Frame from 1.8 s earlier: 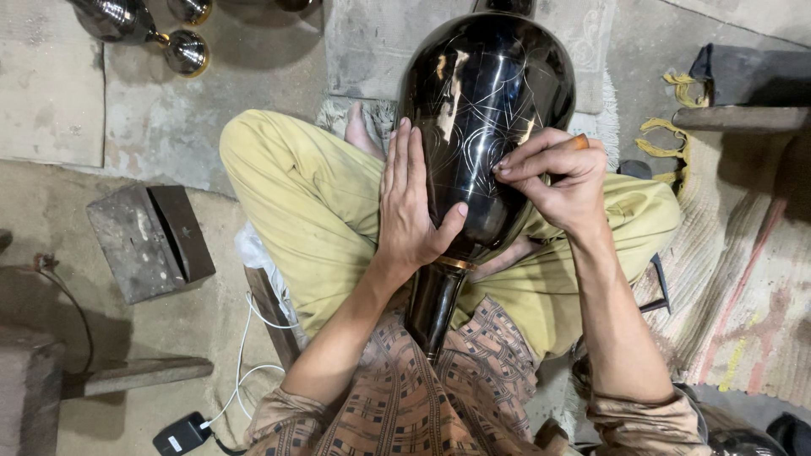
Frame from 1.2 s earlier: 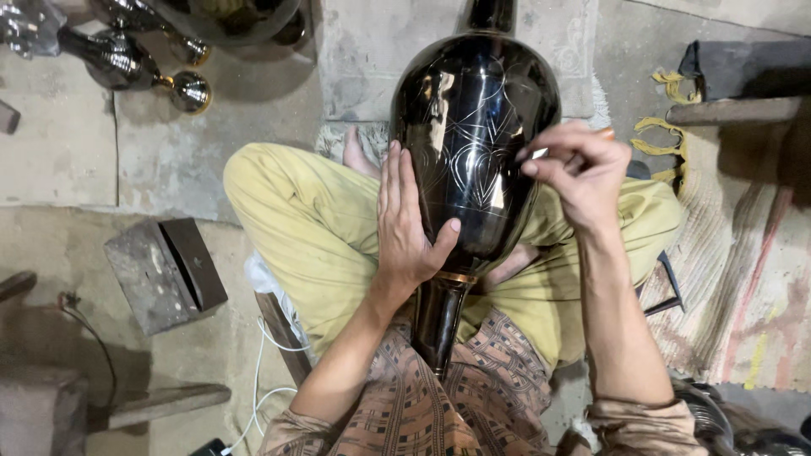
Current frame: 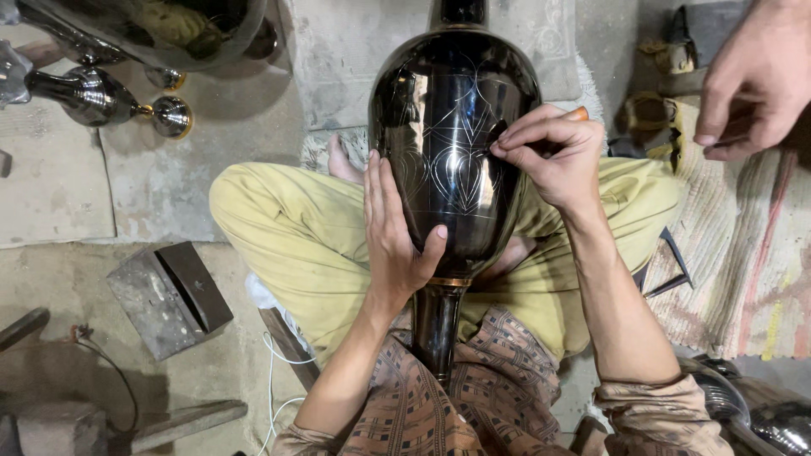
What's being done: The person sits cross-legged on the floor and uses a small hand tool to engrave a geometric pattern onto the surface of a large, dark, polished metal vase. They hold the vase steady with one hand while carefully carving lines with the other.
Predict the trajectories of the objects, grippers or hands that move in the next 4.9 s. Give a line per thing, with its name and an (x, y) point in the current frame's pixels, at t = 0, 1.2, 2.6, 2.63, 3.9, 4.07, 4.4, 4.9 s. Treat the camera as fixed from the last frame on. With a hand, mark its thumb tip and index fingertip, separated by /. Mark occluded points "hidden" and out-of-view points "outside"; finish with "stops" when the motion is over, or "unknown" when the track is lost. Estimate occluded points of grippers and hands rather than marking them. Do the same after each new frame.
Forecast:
orange-handled engraving tool: (542, 132) (546, 157) (545, 174) (545, 174) (541, 191) (541, 192) (541, 195) (540, 199)
right hand: (502, 146)/(505, 142) (503, 157)/(511, 156) (504, 166)/(513, 165) (504, 166)/(513, 165) (499, 175)/(510, 180) stops

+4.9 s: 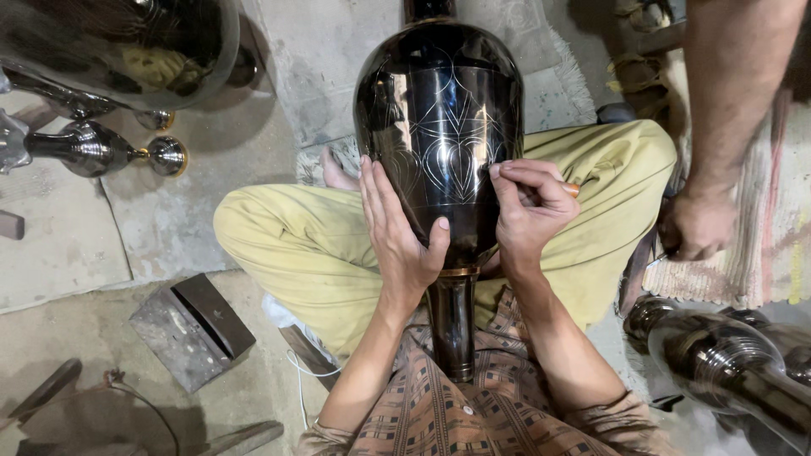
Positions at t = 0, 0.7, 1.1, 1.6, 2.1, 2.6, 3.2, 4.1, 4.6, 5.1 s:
large dark engraved metal vase: (441, 149) (440, 150) (440, 153) (438, 153) (439, 154) (441, 157) (441, 159) (448, 155) (448, 166) (456, 162)
orange-handled engraving tool: (536, 180) (531, 185) (530, 191) (529, 195) (524, 200) (523, 206) (557, 187) (571, 110) (561, 82) (569, 152)
left hand: (443, 216)/(372, 163) (442, 216)/(372, 163) (443, 218)/(373, 165) (443, 217)/(371, 164) (444, 216)/(371, 164) (446, 219)/(376, 165) (446, 219)/(377, 160) (370, 159)/(358, 130) (365, 165)/(386, 146) (389, 154)/(365, 124)
right hand: (494, 168)/(503, 172) (489, 176)/(499, 180) (489, 181)/(497, 186) (487, 180)/(495, 186) (483, 191)/(488, 194) (482, 194)/(488, 199) (526, 178)/(533, 175) (544, 107)/(543, 103) (536, 76)/(536, 72) (553, 141)/(538, 143)

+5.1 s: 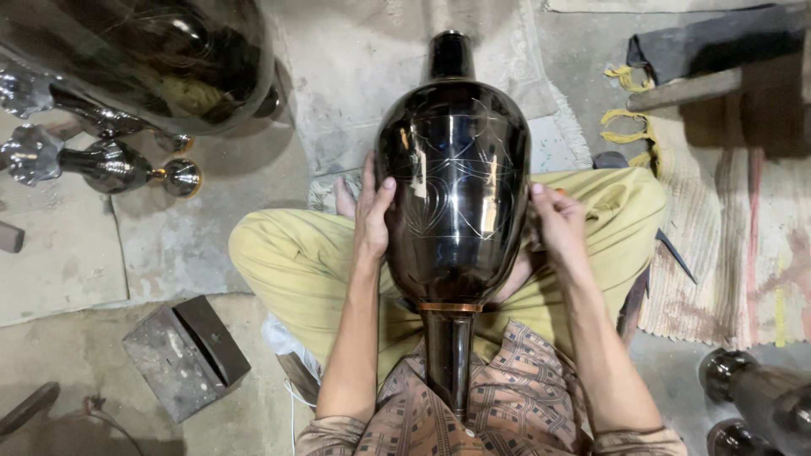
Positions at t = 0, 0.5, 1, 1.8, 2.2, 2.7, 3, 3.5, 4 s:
large dark engraved metal vase: (452, 198) (443, 201) (441, 194) (431, 193) (429, 190) (426, 189) stops
orange-handled engraving tool: (551, 195) (544, 195) (564, 212) (498, 186) (491, 184) (487, 186) (484, 186) stops
left hand: (393, 186)/(371, 159) (377, 205)/(366, 172) (412, 227)/(376, 188) stops
right hand: (538, 184)/(524, 186) (521, 193)/(521, 176) (532, 203)/(541, 184) (460, 186)/(468, 167) (451, 181)/(456, 169) (451, 182)/(450, 176) (450, 183)/(449, 178) stops

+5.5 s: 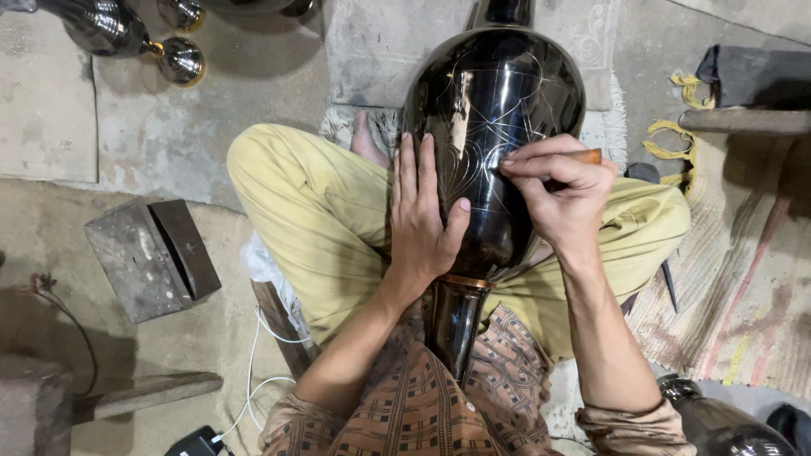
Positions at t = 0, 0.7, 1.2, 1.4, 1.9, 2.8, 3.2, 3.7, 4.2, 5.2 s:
large dark engraved metal vase: (487, 155) (490, 157) (492, 159) (493, 160) (492, 159) (491, 160) (493, 161) (495, 161) stops
orange-handled engraving tool: (551, 161) (553, 157) (553, 158) (554, 159) (554, 159) (555, 163) (557, 166) (558, 167) (562, 167) (566, 177)
right hand: (514, 166)/(511, 160) (517, 165)/(512, 161) (518, 167)/(513, 165) (516, 169)/(514, 166) (515, 167)/(515, 166) (513, 177)/(515, 175) (518, 181)/(519, 181) (519, 180)/(520, 181) (525, 186)/(525, 186) (534, 197)/(532, 201)

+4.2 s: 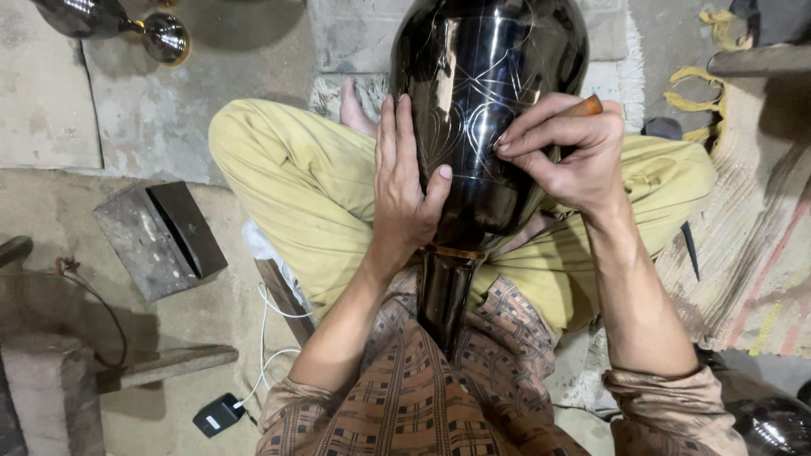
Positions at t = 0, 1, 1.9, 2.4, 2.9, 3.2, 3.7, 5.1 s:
large dark engraved metal vase: (479, 122) (481, 125) (485, 125) (491, 119) stops
orange-handled engraving tool: (549, 125) (553, 136) (559, 140) (607, 116) (599, 94) (598, 96) (599, 96) (597, 124)
right hand: (510, 149)/(508, 149) (520, 160)/(517, 165) (519, 167)/(521, 169) (560, 121)/(590, 84) (548, 112)/(559, 104) (548, 112)/(559, 109) (547, 112)/(557, 109) (550, 128)/(561, 125)

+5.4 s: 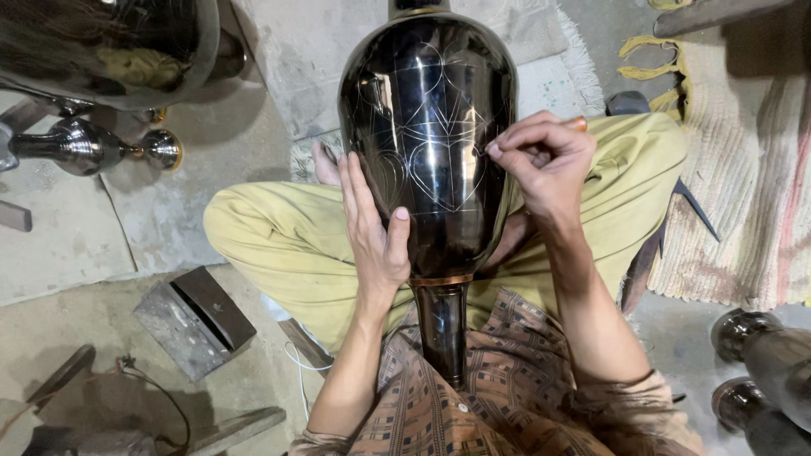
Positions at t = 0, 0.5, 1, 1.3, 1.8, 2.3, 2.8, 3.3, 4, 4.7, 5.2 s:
orange-handled engraving tool: (537, 137) (538, 148) (537, 154) (535, 160) (536, 169) (537, 176) (535, 182) (535, 187) (530, 196) (529, 202) (526, 207)
right hand: (497, 146)/(504, 145) (497, 151)/(507, 148) (496, 155)/(506, 152) (496, 156)/(507, 154) (494, 163)/(505, 163) (496, 166)/(507, 168) (494, 169)/(504, 172) (494, 171)/(503, 174) (488, 179)/(495, 185) (487, 185)/(494, 190) (479, 192)/(487, 198)

